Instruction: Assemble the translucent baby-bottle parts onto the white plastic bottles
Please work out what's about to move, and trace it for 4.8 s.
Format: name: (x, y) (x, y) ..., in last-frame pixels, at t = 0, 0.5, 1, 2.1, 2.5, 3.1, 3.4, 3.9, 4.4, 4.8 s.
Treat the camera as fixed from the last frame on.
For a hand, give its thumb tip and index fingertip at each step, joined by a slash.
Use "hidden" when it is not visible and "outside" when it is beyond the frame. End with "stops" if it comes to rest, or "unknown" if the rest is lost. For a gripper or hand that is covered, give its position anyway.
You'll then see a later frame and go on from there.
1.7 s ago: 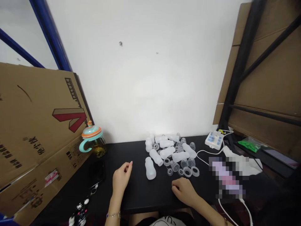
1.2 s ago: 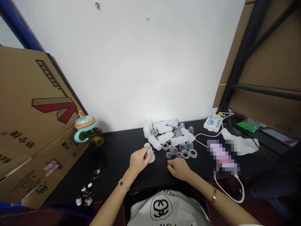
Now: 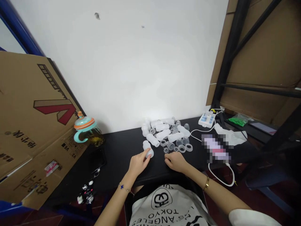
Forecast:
white plastic bottle: (148, 149) (148, 152) (148, 152) (143, 145) (141, 143) (141, 143) (146, 146) stops
white plastic bottle: (153, 140) (153, 141) (149, 139) (144, 136) (144, 136) (144, 136) (148, 140) stops
white plastic bottle: (163, 134) (163, 134) (158, 132) (157, 131) (156, 131) (155, 132) (153, 135) stops
translucent screw ring: (163, 143) (163, 143) (163, 143) (163, 143) (163, 143) (160, 141) (158, 143) (159, 142) (157, 137) (152, 134)
left hand: (149, 155)/(150, 150) (156, 145)/(156, 136) (152, 137)/(148, 127) (161, 145)/(163, 146) (157, 140)/(159, 140) (161, 142)/(159, 138) (149, 134)/(148, 134) (139, 133)/(136, 132) (144, 134)/(141, 132) (154, 139)/(152, 129)
right hand: (167, 158)/(168, 162) (159, 146)/(157, 140) (158, 134)/(157, 130) (162, 134)/(162, 128) (162, 134)/(160, 129) (163, 133)/(165, 134) (159, 142)/(159, 143) (161, 143)/(157, 144) (159, 138)/(155, 138) (156, 133)/(155, 130)

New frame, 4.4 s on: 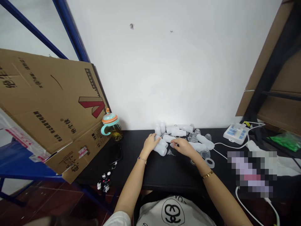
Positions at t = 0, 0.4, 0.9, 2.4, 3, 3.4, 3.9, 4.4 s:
translucent screw ring: (174, 144) (168, 139) (168, 140) (162, 135) (162, 135) (164, 135) stops
clear silicone nipple: (170, 153) (170, 153) (170, 153) (176, 137) stops
left hand: (160, 138)/(157, 134) (170, 145)/(168, 134) (169, 142)/(169, 136) (160, 131)/(162, 131) (164, 135)/(164, 132) (166, 138)/(164, 132) stops
right hand: (174, 145)/(170, 144) (172, 139)/(171, 136) (170, 142)/(169, 138) (178, 133)/(177, 136) (178, 133)/(177, 135) (175, 135)/(174, 136) (175, 135)/(174, 134) (177, 133)/(174, 135)

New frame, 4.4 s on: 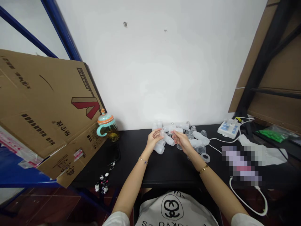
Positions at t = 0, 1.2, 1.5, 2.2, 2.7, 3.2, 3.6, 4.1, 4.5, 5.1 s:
clear silicone nipple: (171, 134) (169, 135) (168, 134) (167, 137) stops
right hand: (173, 130)/(171, 133) (169, 134)/(169, 135) (170, 134)/(170, 134) (168, 136)/(168, 136) (169, 133)/(168, 136) (167, 136)/(167, 137) (167, 137)/(167, 137) (169, 135)/(168, 137) (167, 138)/(166, 137) (167, 137)/(169, 139)

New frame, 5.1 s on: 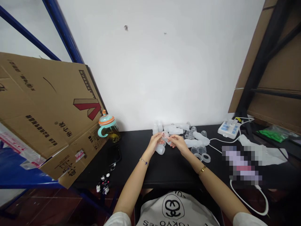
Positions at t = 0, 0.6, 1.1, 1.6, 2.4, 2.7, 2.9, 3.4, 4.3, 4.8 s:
left hand: (163, 133)/(164, 135) (163, 133)/(165, 134) (165, 135)/(167, 135) (167, 138)/(167, 134) (165, 139)/(167, 135) (165, 139)/(167, 134) (164, 139)/(166, 134) (168, 140)/(168, 134) stops

